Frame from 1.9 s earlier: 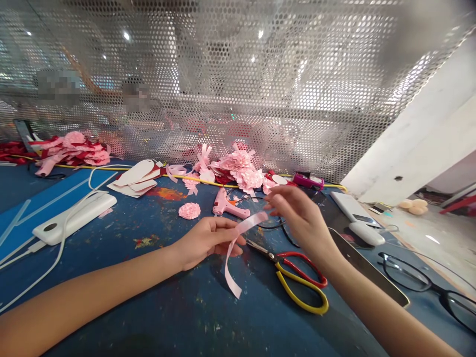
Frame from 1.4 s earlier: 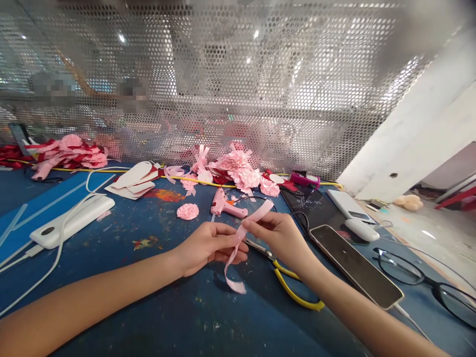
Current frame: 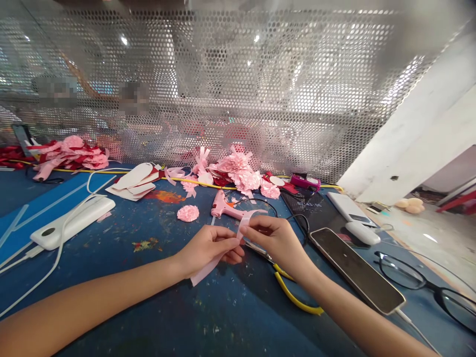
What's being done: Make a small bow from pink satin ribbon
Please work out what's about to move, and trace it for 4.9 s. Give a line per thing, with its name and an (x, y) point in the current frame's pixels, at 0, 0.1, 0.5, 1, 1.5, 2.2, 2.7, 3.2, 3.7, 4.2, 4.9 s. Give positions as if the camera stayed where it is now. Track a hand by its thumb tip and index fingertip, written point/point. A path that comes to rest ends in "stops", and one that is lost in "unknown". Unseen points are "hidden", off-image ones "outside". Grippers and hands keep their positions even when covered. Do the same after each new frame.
pink satin ribbon: (239, 235) (239, 234) (238, 232) (239, 234) (241, 241) (237, 229) (242, 236) (245, 235) (242, 235) (227, 223) (228, 231)
left hand: (244, 238)/(244, 245) (245, 239)/(243, 245) (244, 243)/(240, 247) (243, 236)/(243, 248) (246, 244)/(247, 263) (237, 240)/(245, 241) (223, 219)/(230, 243) (231, 223)/(226, 247) (223, 217)/(228, 237) (213, 206)/(216, 214) (206, 202)/(210, 201)
right hand: (240, 226)/(241, 235) (239, 228)/(237, 233) (237, 231)/(236, 237) (240, 225)/(240, 233) (250, 213)/(249, 220) (252, 212)/(251, 212) (267, 205)/(274, 210) (266, 206)/(276, 208) (267, 202)/(271, 195) (234, 230)/(241, 245) (235, 231)/(240, 243)

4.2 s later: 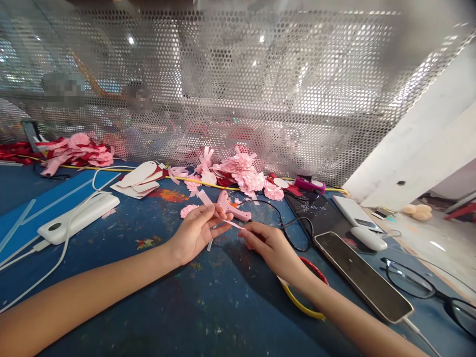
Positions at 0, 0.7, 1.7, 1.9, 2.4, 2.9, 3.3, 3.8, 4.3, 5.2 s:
pink satin ribbon: (231, 224) (233, 231) (244, 229) (243, 244) (256, 230) (244, 220) (242, 218) (245, 223) (239, 237) (242, 241)
left hand: (218, 206)/(220, 215) (211, 202)/(215, 201) (233, 225)/(234, 229) (241, 223)/(241, 216) (259, 230)/(259, 223) (253, 224)/(239, 202) (252, 224)/(236, 194) (248, 227)/(233, 210) (238, 238)/(233, 223) (241, 239)/(227, 220)
right hand: (239, 231)/(245, 246) (239, 232)/(244, 244) (261, 234)/(247, 228) (247, 267)/(235, 266) (261, 216)/(248, 213) (252, 229)/(239, 218) (250, 231)/(236, 214) (247, 229)/(239, 232) (238, 244)/(229, 235) (239, 235)/(233, 238)

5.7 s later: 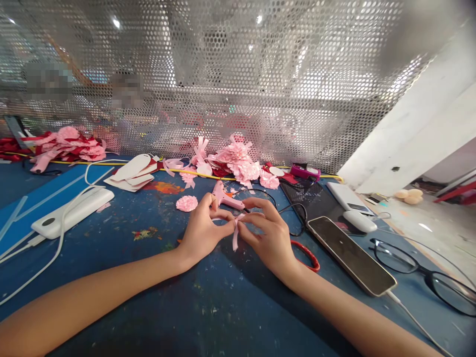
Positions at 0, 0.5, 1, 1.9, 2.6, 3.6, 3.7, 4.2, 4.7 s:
pink satin ribbon: (236, 227) (237, 214) (238, 219) (238, 216) (241, 219) (234, 213) (233, 214) (234, 220) (236, 225)
left hand: (233, 220)/(216, 211) (227, 211)/(213, 204) (230, 211)/(219, 202) (229, 213)/(224, 203) (241, 224)/(246, 217) (237, 213)/(235, 215) (236, 210)/(234, 214) (238, 215)/(238, 216) (242, 222)/(236, 223)

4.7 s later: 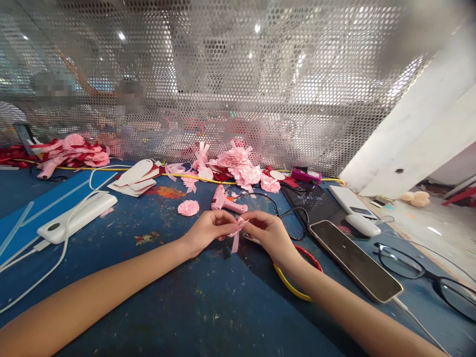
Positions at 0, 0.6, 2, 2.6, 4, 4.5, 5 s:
pink satin ribbon: (237, 229) (238, 223) (236, 224) (236, 220) (235, 218) (235, 217) (236, 228)
left hand: (243, 226)/(237, 228) (238, 221)/(232, 221) (238, 224)/(230, 219) (230, 213)/(225, 206) (233, 216)/(223, 205) (230, 212)/(223, 205) (243, 226)/(241, 226)

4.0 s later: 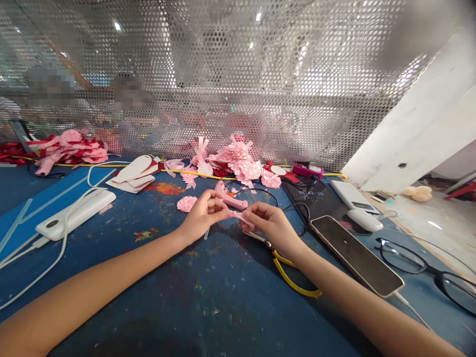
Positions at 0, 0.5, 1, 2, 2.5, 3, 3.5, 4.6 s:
pink satin ribbon: (235, 214) (235, 212) (236, 224) (236, 221) (241, 221) (232, 217) (231, 214) (229, 229)
left hand: (232, 211)/(222, 200) (229, 208)/(223, 201) (243, 222)/(241, 222) (238, 216)/(230, 206) (246, 225)/(247, 219) (231, 216)/(230, 227) (236, 215)/(233, 227) (235, 209)/(232, 228)
right hand: (243, 211)/(245, 216) (239, 216)/(243, 213) (242, 215)/(237, 216) (232, 226)/(238, 221) (230, 230)/(237, 228) (234, 231)/(236, 222) (240, 230)/(236, 233) (227, 240)/(235, 252)

